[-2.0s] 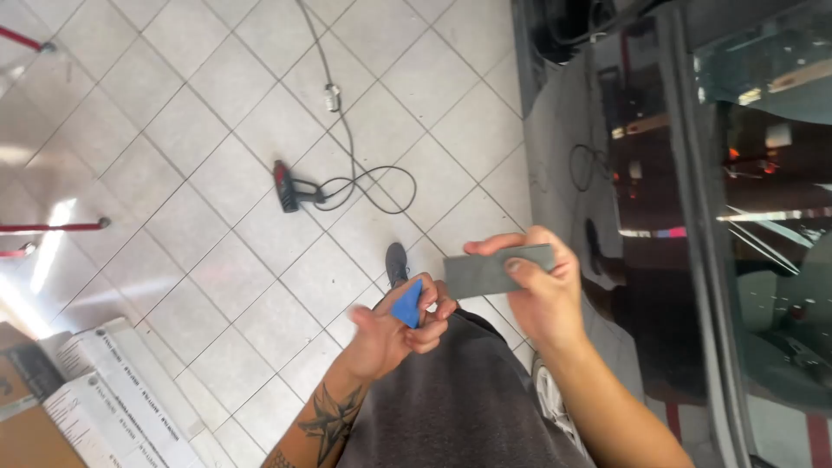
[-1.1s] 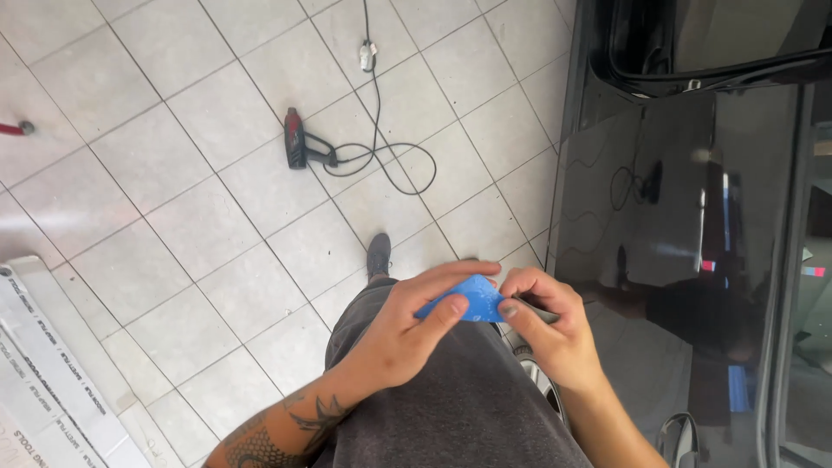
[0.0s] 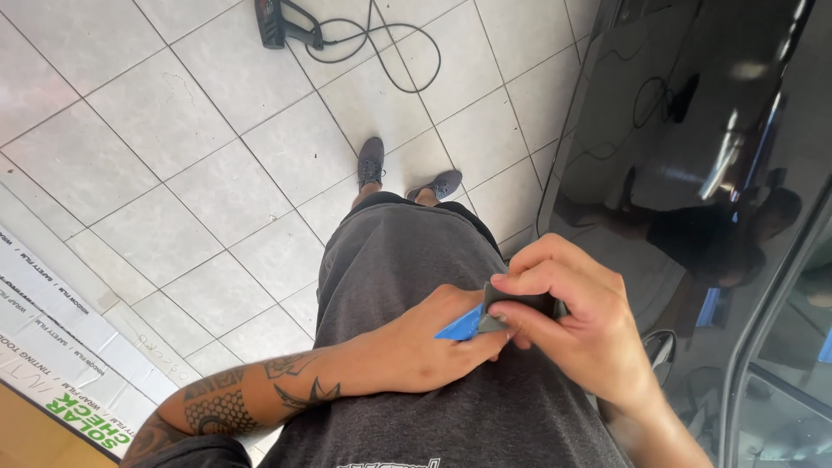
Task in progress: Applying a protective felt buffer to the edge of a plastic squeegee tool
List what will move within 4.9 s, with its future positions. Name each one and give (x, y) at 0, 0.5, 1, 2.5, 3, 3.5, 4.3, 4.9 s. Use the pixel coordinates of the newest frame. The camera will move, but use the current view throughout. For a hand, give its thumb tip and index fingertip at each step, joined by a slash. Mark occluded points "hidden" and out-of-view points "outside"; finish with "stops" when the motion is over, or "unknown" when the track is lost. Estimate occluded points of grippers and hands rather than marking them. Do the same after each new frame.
small blue triangular squeegee: (464, 325) (454, 348) (462, 346) (465, 342) (475, 341) (465, 345) (455, 347) (448, 344)
dark grey felt strip: (514, 303) (494, 326) (509, 315) (513, 312) (527, 302) (508, 317) (506, 314) (488, 314)
left hand: (508, 325)/(515, 348) (522, 359)/(528, 375) (513, 355)/(528, 366) (517, 352)/(530, 355) (509, 349)/(531, 356) (505, 352)/(529, 361) (502, 349)/(495, 348) (488, 335)/(467, 349)
right hand: (493, 304)/(499, 297) (465, 339)/(471, 312) (480, 334)/(489, 304) (479, 327)/(478, 295) (496, 312)/(511, 301) (478, 328)/(479, 299) (475, 325)/(481, 307) (456, 327)/(461, 298)

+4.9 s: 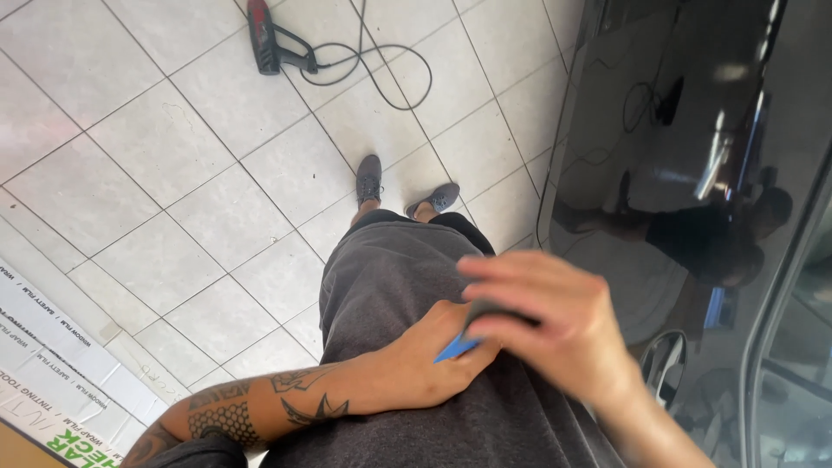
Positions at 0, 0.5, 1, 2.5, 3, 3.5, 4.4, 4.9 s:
small blue triangular squeegee: (458, 347) (468, 333) (456, 338) (463, 305) (457, 324) (430, 337) (424, 365) (430, 356)
dark grey felt strip: (497, 312) (513, 291) (489, 307) (604, 257) (502, 314) (461, 328) (451, 343) (471, 352)
left hand: (498, 335)/(477, 351) (501, 327)/(516, 327) (504, 329)/(496, 337) (501, 306)/(529, 303) (497, 334)/(485, 343) (498, 361)/(484, 364) (482, 385)/(470, 393) (485, 387)/(509, 400)
right hand: (466, 327)/(468, 298) (483, 301)/(482, 281) (464, 328)/(459, 286) (593, 238)/(597, 244) (493, 342)/(490, 310) (459, 334)/(446, 325) (464, 343)/(431, 342) (476, 364)/(456, 353)

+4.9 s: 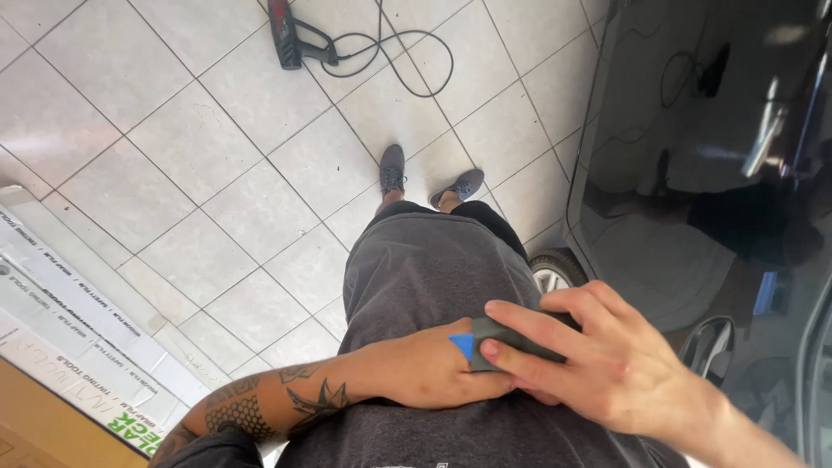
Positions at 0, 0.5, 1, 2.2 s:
small blue triangular squeegee: (463, 346) (480, 362) (481, 352) (491, 353)
dark grey felt strip: (507, 341) (490, 330) (543, 345) (550, 336)
left hand: (522, 377)/(547, 391) (523, 380)/(539, 386) (528, 370)/(488, 374) (528, 359)/(488, 364)
right hand: (512, 354)/(492, 342) (505, 336)/(471, 333) (545, 360)/(529, 349) (547, 346)/(537, 328)

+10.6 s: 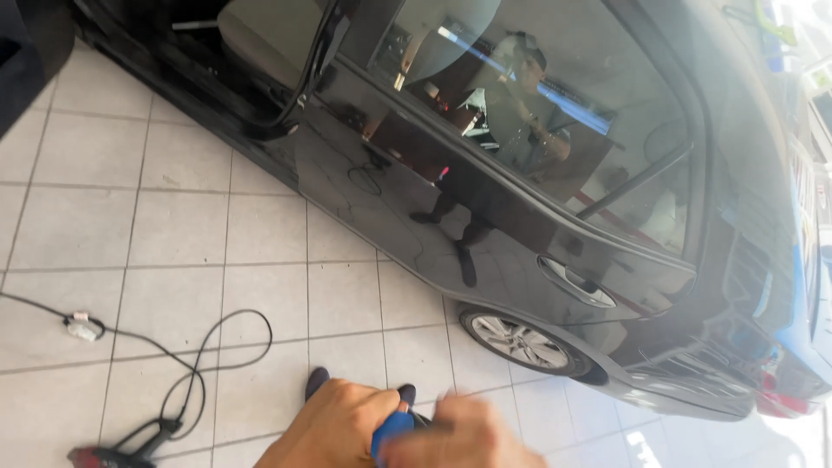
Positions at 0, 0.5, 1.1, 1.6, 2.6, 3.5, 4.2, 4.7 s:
small blue triangular squeegee: (391, 433) (393, 439) (405, 461) (413, 448) (406, 436) (402, 417) outside outside
dark grey felt strip: (429, 429) (421, 453) (424, 393) (419, 443) (438, 397) hidden hidden hidden
left hand: (404, 434)/(366, 432) (408, 405)/(374, 417) (412, 427)/(375, 423) (411, 428)/(383, 421) (352, 404)/(367, 406) (419, 451)/(411, 451) outside outside
right hand: (422, 456)/(435, 455) outside (418, 452)/(405, 450) (419, 453)/(403, 462) (440, 391)/(434, 402) (440, 459)/(420, 425) outside outside

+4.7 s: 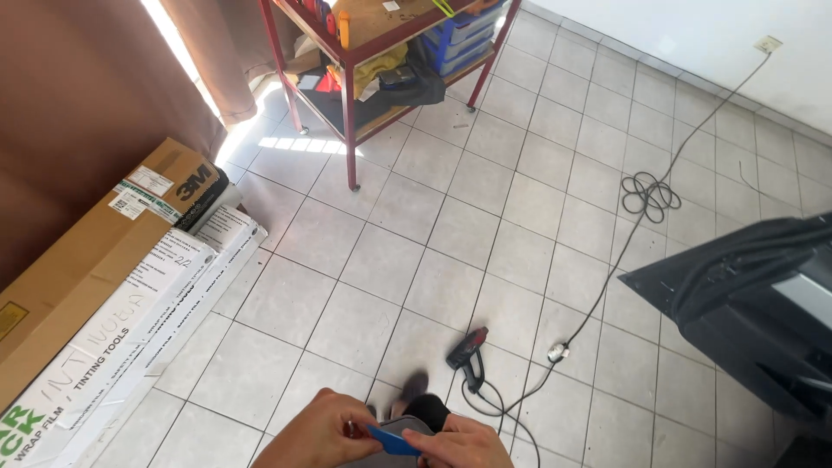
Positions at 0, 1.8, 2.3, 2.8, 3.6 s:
small blue triangular squeegee: (393, 441) (383, 8) stops
dark grey felt strip: hidden (509, 48) hidden hidden outside
left hand: (386, 447)/(372, 451) (371, 28)/(371, 35) unknown
right hand: (420, 449)/(404, 432) (515, 35)/(512, 45) outside outside outside

